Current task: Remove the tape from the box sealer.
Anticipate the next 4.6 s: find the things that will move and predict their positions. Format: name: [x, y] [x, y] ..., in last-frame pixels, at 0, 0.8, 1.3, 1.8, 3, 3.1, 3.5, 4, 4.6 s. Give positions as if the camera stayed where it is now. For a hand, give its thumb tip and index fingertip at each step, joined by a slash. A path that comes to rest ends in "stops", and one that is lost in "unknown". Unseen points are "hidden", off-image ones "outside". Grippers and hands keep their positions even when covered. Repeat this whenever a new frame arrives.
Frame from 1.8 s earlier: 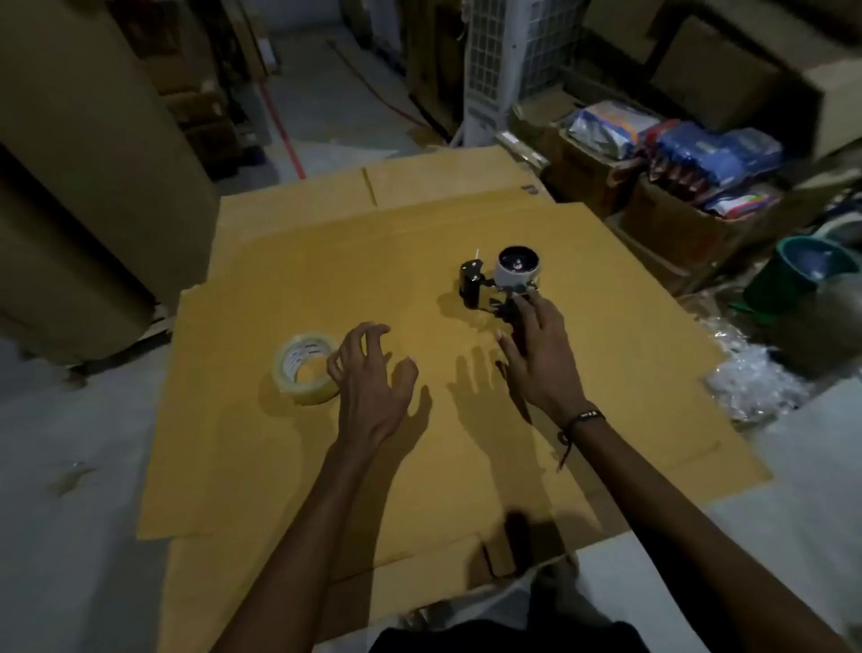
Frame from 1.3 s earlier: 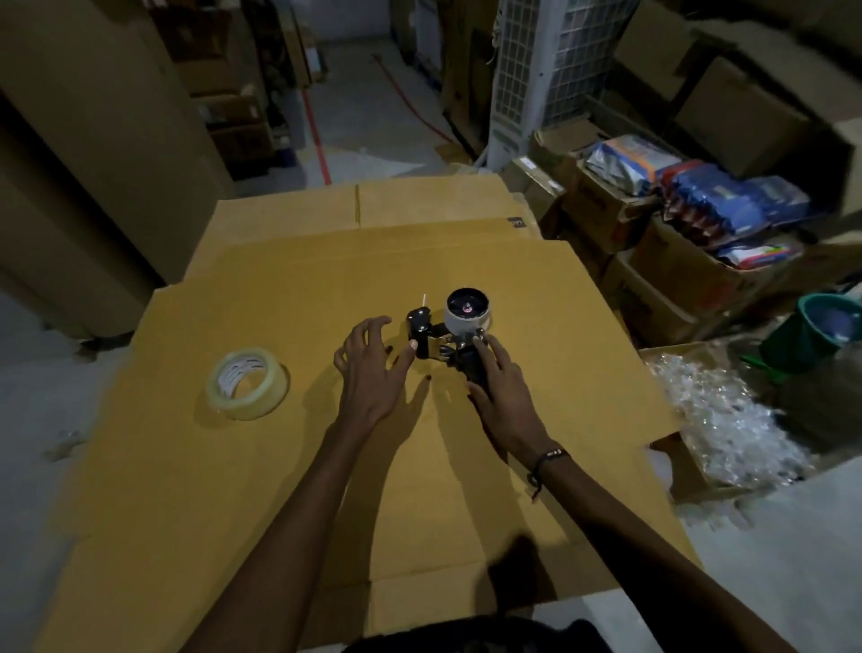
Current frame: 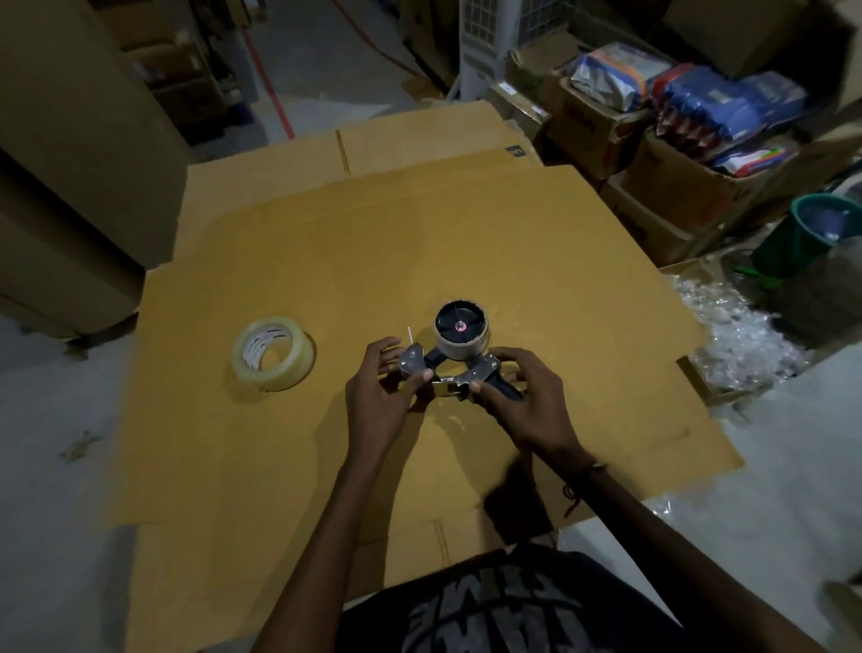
black handheld tape dispenser: [467, 368] [481, 355] [487, 339] [472, 331] [476, 371] [476, 371] [474, 375] stops
white empty tape core: [462, 330] [475, 318] [480, 301] [439, 285] [458, 311] [462, 312] [460, 317] stops
left hand: [429, 373]/[400, 344] [437, 356]/[419, 339] [437, 347]/[421, 329] [435, 299]/[404, 273] [450, 327]/[433, 290] [456, 326]/[438, 287] [470, 334]/[448, 285] [463, 338]/[445, 286] [458, 343]/[441, 290]
right hand: [475, 382]/[491, 353] [489, 369]/[504, 342] [491, 353]/[508, 327] [474, 360]/[493, 303] [489, 348]/[484, 321] [490, 352]/[485, 319] [483, 358]/[479, 313] [484, 358]/[479, 308] [484, 354]/[476, 302]

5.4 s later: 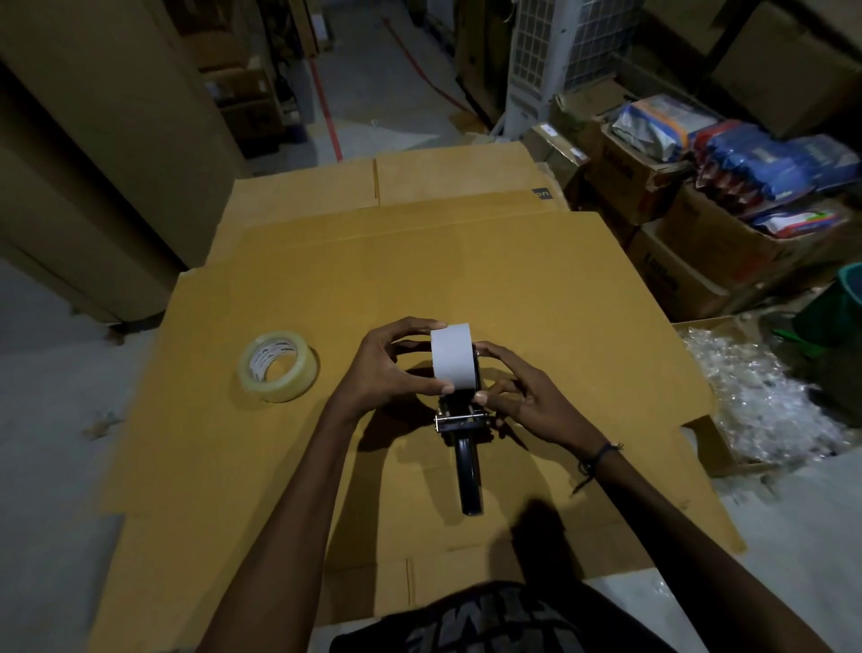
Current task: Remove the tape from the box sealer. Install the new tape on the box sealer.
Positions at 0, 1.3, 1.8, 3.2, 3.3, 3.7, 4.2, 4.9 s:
black handheld tape dispenser: [462, 416] [462, 416] [462, 416] [471, 410] [471, 410] [482, 378] [502, 370] [514, 363]
white empty tape core: [453, 357] [443, 358] [439, 359] [386, 352] [386, 352] [384, 349] [396, 346] [419, 326]
left hand: [447, 385]/[439, 325] [437, 385]/[433, 324] [431, 385]/[426, 325] [385, 379]/[372, 319] [386, 377]/[372, 317] [382, 372]/[367, 315] [397, 373]/[382, 314] [424, 355]/[401, 296]
right hand: [476, 394]/[475, 344] [475, 396]/[473, 343] [477, 395]/[475, 343] [490, 391]/[487, 341] [490, 388]/[486, 340] [509, 352]/[509, 311] [514, 349]/[524, 294] [523, 326]/[534, 264]

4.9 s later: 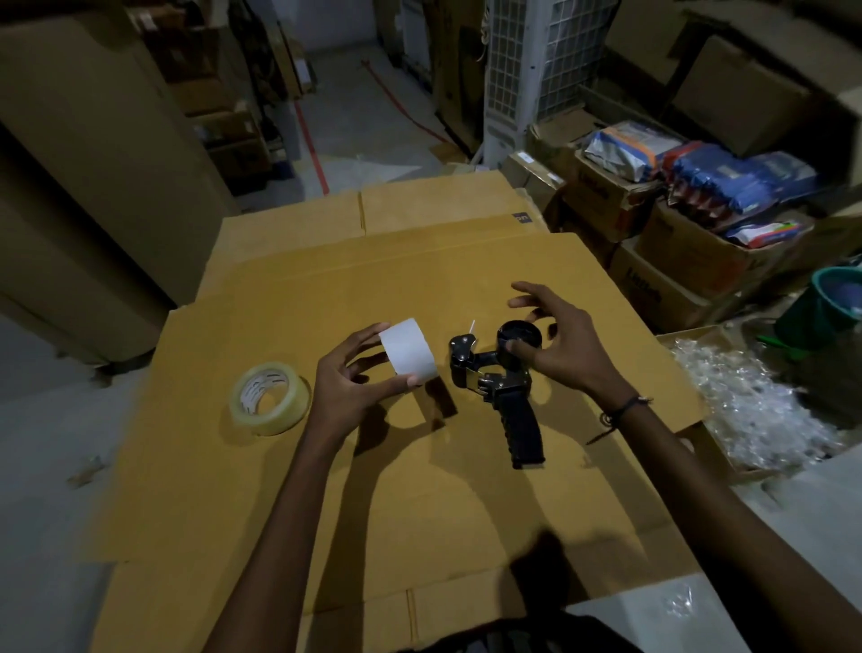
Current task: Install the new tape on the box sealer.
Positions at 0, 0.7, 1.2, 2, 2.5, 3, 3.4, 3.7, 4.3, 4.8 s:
white empty tape core: [408, 351] [449, 326] [436, 320] [289, 344] [230, 327] [252, 342] stops
clear tape roll: [268, 399] [268, 399] [268, 399] [268, 399] [268, 399] [268, 399] [268, 399] [268, 399] [277, 409] [335, 436]
left hand: [415, 379]/[389, 322] [450, 350]/[407, 296] [435, 325]/[381, 289] [276, 378]/[250, 326] [223, 350]/[196, 317] [241, 360]/[234, 345] [205, 392]/[196, 377] [218, 436]/[207, 419] [231, 434]/[227, 402] [285, 466]/[284, 424]
right hand: [510, 346]/[516, 285] [476, 334]/[461, 298] [461, 334]/[448, 287] [288, 363]/[286, 295] [223, 339]/[236, 291] [240, 340]/[257, 304] [251, 359]/[269, 321] [278, 411]/[294, 369] [268, 441]/[285, 370] [320, 483]/[344, 395]

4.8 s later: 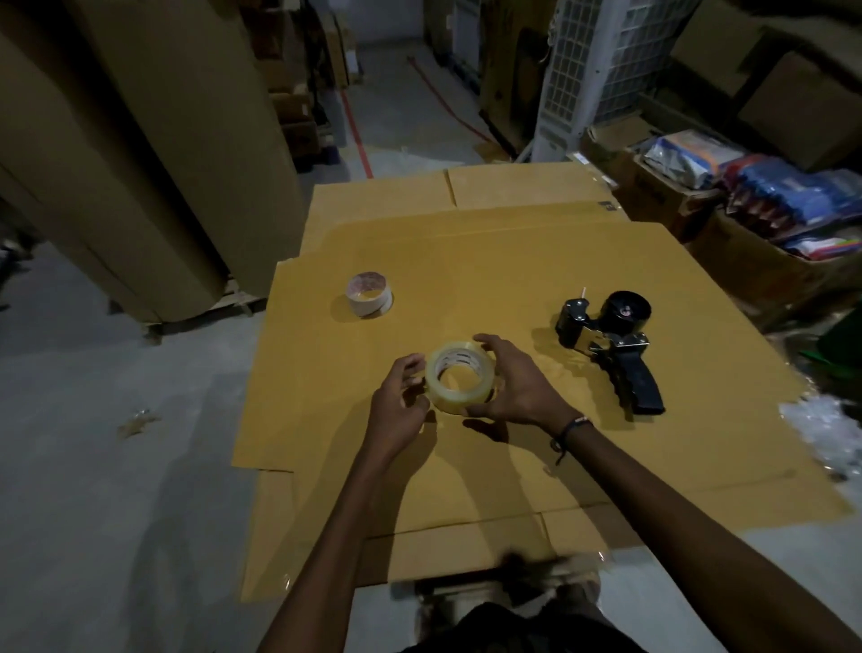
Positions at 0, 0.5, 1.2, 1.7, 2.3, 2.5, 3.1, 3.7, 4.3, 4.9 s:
clear tape roll: [459, 377] [519, 362] [621, 313] [647, 302] [602, 332] [590, 339] [578, 343] [572, 357] [611, 323] [664, 292]
left hand: [424, 396]/[424, 358] [487, 371]/[493, 316] [642, 309]/[631, 289] [654, 292]/[655, 293] [552, 300]/[554, 314] [542, 320]/[542, 329] [510, 321]/[531, 329] [492, 324]/[482, 325] [530, 314]/[522, 304] [591, 258]/[583, 254]
right hand: [459, 412]/[475, 339] [523, 394]/[524, 316] [660, 336]/[636, 263] [690, 326]/[664, 254] [638, 367]/[610, 282] [615, 375]/[592, 290] [593, 373]/[583, 291] [581, 388]/[581, 304] [624, 359]/[625, 269] [674, 310]/[697, 234]

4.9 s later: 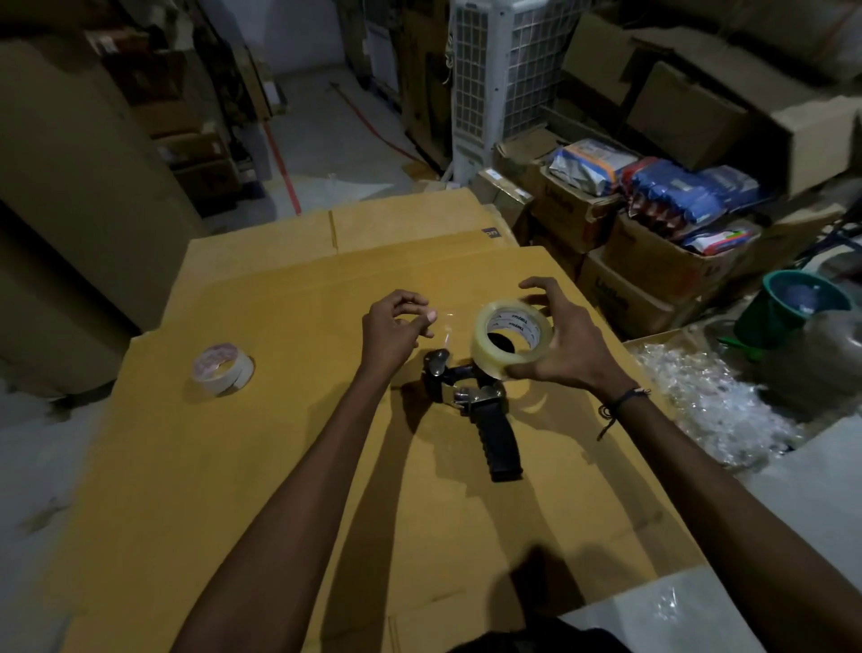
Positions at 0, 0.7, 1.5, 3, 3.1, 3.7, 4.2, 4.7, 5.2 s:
clear tape roll: [512, 339] [505, 342] [467, 392] [450, 401] [450, 400] [449, 400] [444, 402] [450, 408] [450, 409]
left hand: [432, 312]/[424, 308] [439, 317]/[429, 323] [392, 371]/[384, 372] [374, 403]/[373, 392] [373, 406]/[371, 392] [436, 414]/[423, 389] [427, 416]/[415, 390] [435, 420]/[422, 396] [438, 423]/[423, 402]
right hand: [499, 372]/[520, 283] [487, 370]/[517, 300] [453, 426]/[478, 349] [437, 440]/[446, 360] [439, 438]/[449, 360] [449, 430]/[458, 358] [450, 432]/[458, 362] [458, 433]/[464, 370] [455, 433]/[462, 374]

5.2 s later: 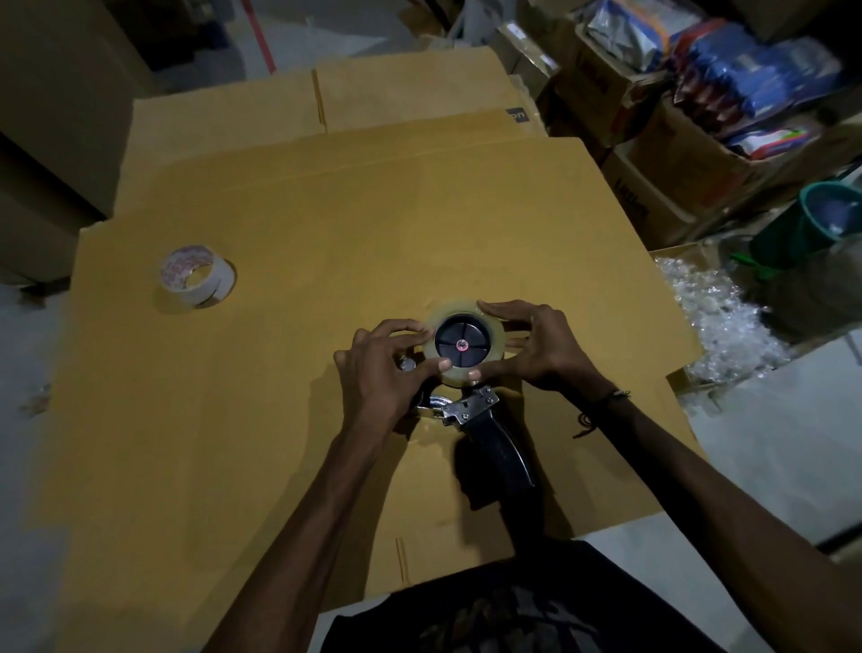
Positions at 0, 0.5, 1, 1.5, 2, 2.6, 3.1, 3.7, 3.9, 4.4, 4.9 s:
black handheld tape dispenser: [469, 405] [469, 405] [457, 423] [443, 422] [447, 413] [457, 414] [461, 415] [460, 413] [455, 411] [447, 402] [445, 401]
clear tape roll: [463, 342] [463, 343] [461, 352] [460, 351] [472, 347] [486, 355] stops
left hand: [449, 357]/[431, 331] [447, 357]/[430, 331] [401, 378]/[400, 358] [399, 402]/[394, 375] [395, 368]/[401, 356] [414, 362]/[409, 345] [424, 374]/[412, 348] [430, 381]/[411, 333] [429, 375]/[411, 327] [411, 371]/[433, 345] [432, 375]/[431, 371]
right hand: [470, 373]/[479, 301] [470, 376]/[479, 305] [465, 389]/[469, 353] [436, 424]/[424, 403] [431, 424]/[425, 420] [472, 364]/[490, 310] [492, 386]/[475, 309] [497, 383]/[472, 305] [511, 378]/[473, 303] [508, 386]/[477, 309] [494, 391]/[475, 306]

